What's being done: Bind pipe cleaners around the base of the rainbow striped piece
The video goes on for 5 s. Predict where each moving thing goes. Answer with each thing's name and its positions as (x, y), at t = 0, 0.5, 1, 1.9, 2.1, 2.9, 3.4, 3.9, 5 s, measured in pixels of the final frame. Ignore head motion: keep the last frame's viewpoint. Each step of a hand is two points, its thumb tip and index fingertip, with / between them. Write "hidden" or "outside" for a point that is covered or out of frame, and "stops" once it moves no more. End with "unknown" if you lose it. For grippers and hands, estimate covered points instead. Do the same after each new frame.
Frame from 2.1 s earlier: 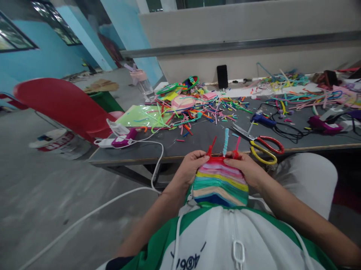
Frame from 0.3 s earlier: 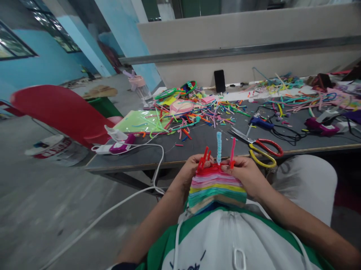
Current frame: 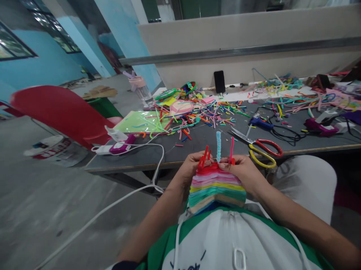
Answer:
rainbow striped pipe cleaner piece: (218, 186) (220, 184) (224, 190) stops
left hand: (212, 163)/(211, 163) (202, 158)/(207, 154) (217, 164)/(216, 166) (219, 169)/(220, 166) (221, 168)/(220, 167) (220, 167)/(217, 165) (219, 166)/(210, 167) (221, 167)/(213, 168) (225, 167)/(217, 167)
right hand: (219, 167)/(220, 164) (222, 161)/(222, 162) (224, 165)/(223, 167) (228, 167)/(230, 164) (227, 168)/(232, 164) (227, 170)/(226, 162) (231, 167)/(227, 164) (224, 166)/(224, 166) (224, 162)/(224, 160)

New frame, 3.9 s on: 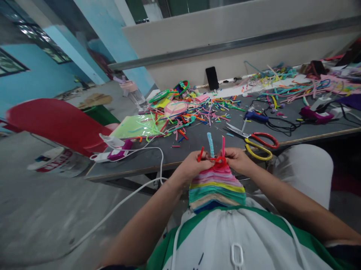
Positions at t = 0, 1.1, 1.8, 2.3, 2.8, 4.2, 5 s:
rainbow striped pipe cleaner piece: (217, 185) (219, 185) (218, 186) (219, 186) (213, 182) (211, 168) (226, 143)
left hand: (215, 163)/(208, 165) (219, 164)/(212, 165) (218, 165)/(213, 167) (220, 165)/(216, 166) (209, 156)/(208, 159) (196, 152)/(198, 153) (189, 134)/(199, 137)
right hand: (218, 162)/(219, 162) (218, 158)/(219, 157) (217, 155)/(219, 153) (215, 143)/(218, 149) (224, 151)/(217, 154) (229, 161)/(228, 141) (238, 123)/(223, 116)

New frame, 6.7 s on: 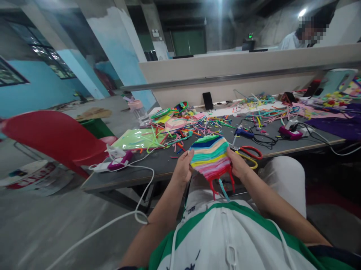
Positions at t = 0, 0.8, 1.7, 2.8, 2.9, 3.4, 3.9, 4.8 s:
rainbow striped pipe cleaner piece: (211, 157) (207, 161) (207, 162) (202, 163) (202, 163) (202, 160) (205, 157) (207, 160)
left hand: (195, 151)/(198, 149) (192, 152)/(192, 149) (195, 155)/(196, 153) (180, 160)/(187, 153) (180, 160)/(187, 153) (182, 154)/(187, 150) (185, 158)/(196, 153) (206, 181)/(206, 182)
right hand: (226, 148)/(219, 148) (227, 147)/(220, 146) (222, 142)/(218, 139) (219, 148)/(217, 145) (219, 149)/(217, 145) (222, 148)/(218, 143) (223, 146)/(220, 142) (223, 174)/(223, 177)

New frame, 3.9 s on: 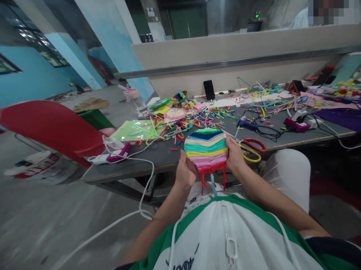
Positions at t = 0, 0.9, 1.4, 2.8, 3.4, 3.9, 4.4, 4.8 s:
left hand: (186, 150)/(197, 145) (207, 174)/(207, 174) (208, 173)/(209, 174) (211, 171)/(210, 175) (211, 172)/(210, 175) (210, 173)/(211, 174) (208, 171)/(210, 171) (213, 172)/(212, 177)
right hand: (226, 138)/(223, 134) (225, 167)/(225, 170) (222, 170)/(221, 173) (227, 170)/(217, 171) (218, 175)/(218, 173) (219, 173)/(220, 173) (223, 174)/(218, 174) (215, 173)/(218, 183)

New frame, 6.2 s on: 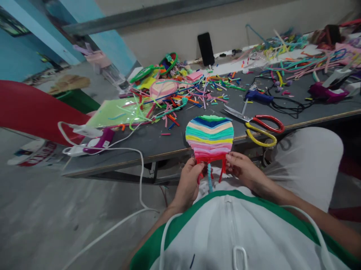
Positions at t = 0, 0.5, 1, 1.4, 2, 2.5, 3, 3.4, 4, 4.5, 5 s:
left hand: (207, 163)/(205, 159) (216, 167)/(215, 169) (217, 171)/(216, 168) (205, 173)/(205, 169) (201, 169)/(198, 167) (193, 157)/(199, 160) (200, 154)/(202, 155) (200, 154)/(203, 155) (197, 154)/(202, 158) (192, 159)/(194, 162) (196, 163)/(194, 166)
right hand: (228, 157)/(227, 159) (222, 163)/(220, 165) (221, 169)/(219, 163) (223, 168)/(219, 159) (225, 171)/(220, 159) (221, 168)/(217, 161) (224, 167)/(222, 166) (223, 163)/(222, 167) (230, 150)/(227, 154) (227, 150)/(226, 153) (227, 151)/(226, 154)

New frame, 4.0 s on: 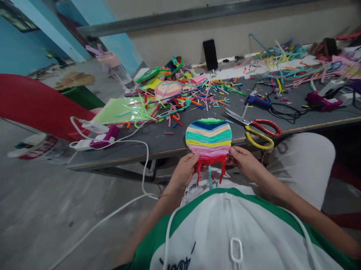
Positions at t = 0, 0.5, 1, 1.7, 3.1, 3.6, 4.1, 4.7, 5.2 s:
rainbow striped pipe cleaner piece: (209, 140) (208, 140) (209, 141) (209, 141) (193, 121) (195, 124) (202, 130) (215, 163) (214, 169)
left hand: (199, 152)/(203, 157) (194, 157)/(196, 160) (197, 161)/(196, 164) (203, 160)/(204, 161) (186, 128)/(183, 116) (188, 131)/(186, 122) (188, 130)/(198, 133) (194, 141)/(198, 137) (196, 144)/(197, 140)
right hand: (230, 150)/(227, 154) (227, 150)/(226, 153) (227, 152)/(226, 154) (227, 151)/(225, 154) (219, 139)/(216, 137) (221, 139)/(219, 139) (229, 143)/(219, 134) (234, 137)/(227, 140) (234, 142)/(227, 139)

